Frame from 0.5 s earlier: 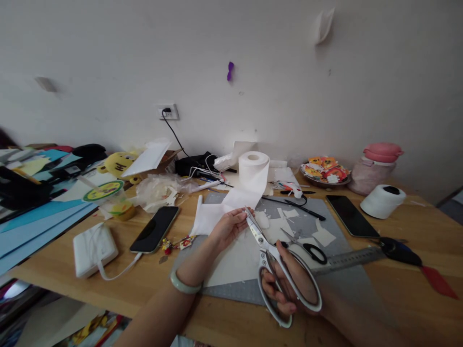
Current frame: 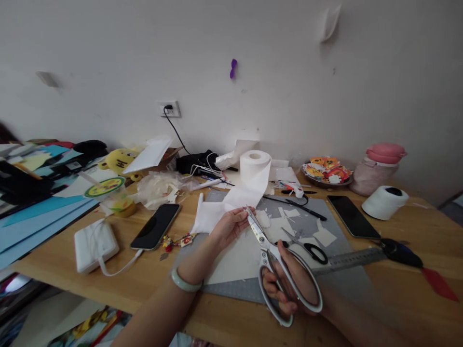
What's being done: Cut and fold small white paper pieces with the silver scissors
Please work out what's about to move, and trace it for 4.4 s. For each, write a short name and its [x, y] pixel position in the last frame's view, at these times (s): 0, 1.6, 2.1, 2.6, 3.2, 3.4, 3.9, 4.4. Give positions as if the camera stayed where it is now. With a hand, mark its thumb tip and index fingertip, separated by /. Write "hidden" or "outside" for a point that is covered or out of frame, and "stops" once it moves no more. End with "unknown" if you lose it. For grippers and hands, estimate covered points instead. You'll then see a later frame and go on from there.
small white paper piece: [246, 210] [235, 206] [237, 209] [241, 210] [242, 211] stops
left hand: [248, 214]/[252, 209] [232, 207]/[234, 202] [236, 208]/[235, 204] [236, 205]/[240, 203] [242, 206]/[243, 207] [243, 207]/[245, 210] [250, 215]/[252, 213] [250, 219]/[254, 210]

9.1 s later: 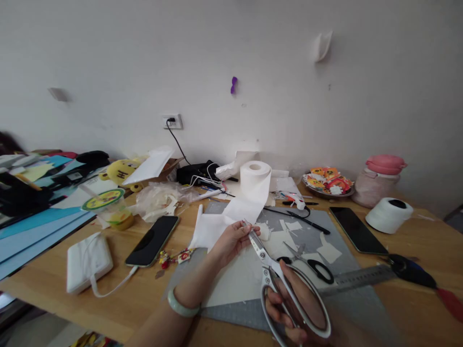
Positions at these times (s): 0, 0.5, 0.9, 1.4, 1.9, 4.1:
small white paper piece: [248, 227] [249, 231] [244, 226] [243, 227] [237, 223] [243, 227]
left hand: [252, 227]/[251, 227] [253, 228]/[251, 228] [243, 223]/[246, 223] [243, 223]/[245, 223] [236, 225]/[241, 220] [242, 221]/[246, 221]
right hand: [277, 259]/[275, 302] [282, 258]/[263, 298] [284, 256]/[265, 306] [284, 256]/[262, 309] [284, 256]/[262, 307] [276, 280]/[260, 322]

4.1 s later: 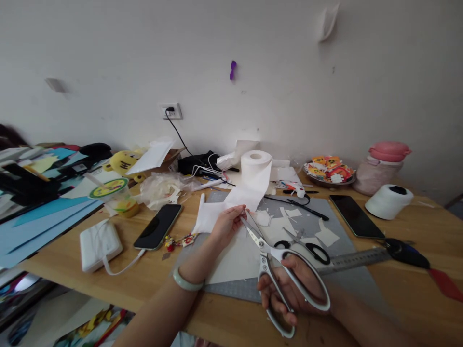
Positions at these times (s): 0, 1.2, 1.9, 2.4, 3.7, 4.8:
silver scissors with white handles: [271, 254] [272, 251] [271, 251] [270, 250] [276, 245] [278, 241]
left hand: [243, 207]/[246, 207] [252, 216]/[255, 215] [243, 208]/[254, 215] [239, 207]/[253, 216] [239, 211]/[241, 209] [247, 208]/[245, 205]
right hand: [275, 259]/[260, 295] [274, 271]/[271, 279] [283, 283]/[277, 277] [283, 284]/[278, 277] [286, 244]/[274, 273] [286, 243]/[264, 266]

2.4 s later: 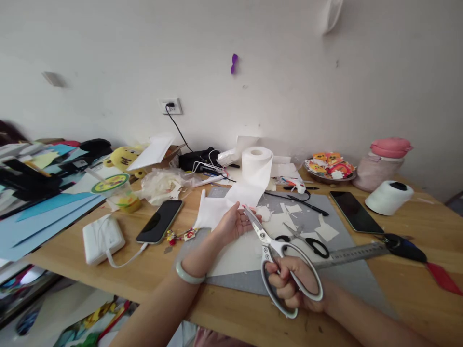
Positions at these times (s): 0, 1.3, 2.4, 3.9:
silver scissors with white handles: [271, 245] [278, 240] [279, 235] [274, 241]
left hand: [240, 202]/[255, 211] [240, 206]/[242, 205] [248, 203]/[247, 200] [245, 203]/[249, 197]
right hand: [284, 277]/[279, 270] [287, 239]/[276, 267] [287, 238]/[266, 259] [287, 234]/[262, 269]

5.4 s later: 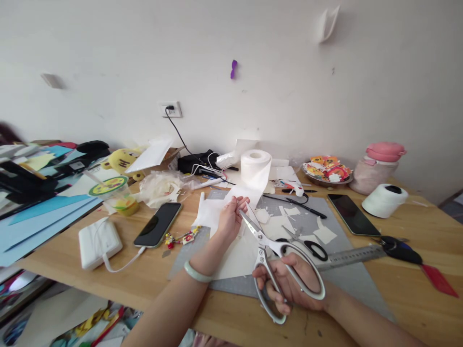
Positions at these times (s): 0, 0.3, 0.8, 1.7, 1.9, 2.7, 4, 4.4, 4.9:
small white paper piece: [239, 204] [242, 204] [243, 204] [253, 208] [253, 208] [248, 207] stops
left hand: [235, 196]/[241, 198] [237, 197]/[243, 197] [240, 199]/[243, 202] [253, 209]/[258, 205] [253, 209]/[259, 205] [247, 204]/[259, 203] stops
right hand: [280, 259]/[258, 276] [281, 255]/[258, 271] [280, 259]/[258, 275] [277, 263]/[265, 272] [278, 267]/[270, 271] [279, 271]/[278, 268] [278, 241]/[265, 271] [280, 238]/[271, 273] [279, 239]/[274, 274]

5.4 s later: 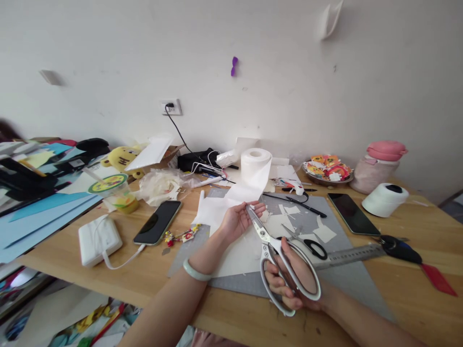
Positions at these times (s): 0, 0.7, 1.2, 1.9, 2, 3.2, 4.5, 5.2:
small white paper piece: [249, 206] [252, 204] [238, 202] [239, 203] [239, 202] [242, 202] [244, 205] [243, 206]
left hand: [247, 203]/[260, 202] [251, 204]/[256, 201] [236, 201]/[237, 199] [239, 203]/[240, 193] [241, 203]/[241, 193] [239, 199]/[251, 196] [242, 199]/[259, 201] [241, 199]/[258, 200]
right hand: [280, 236]/[273, 270] [281, 235]/[265, 269] [283, 236]/[262, 275] [284, 237]/[259, 272] [284, 236]/[259, 272] [286, 235]/[259, 273] [276, 239]/[273, 273] [273, 241]/[273, 275]

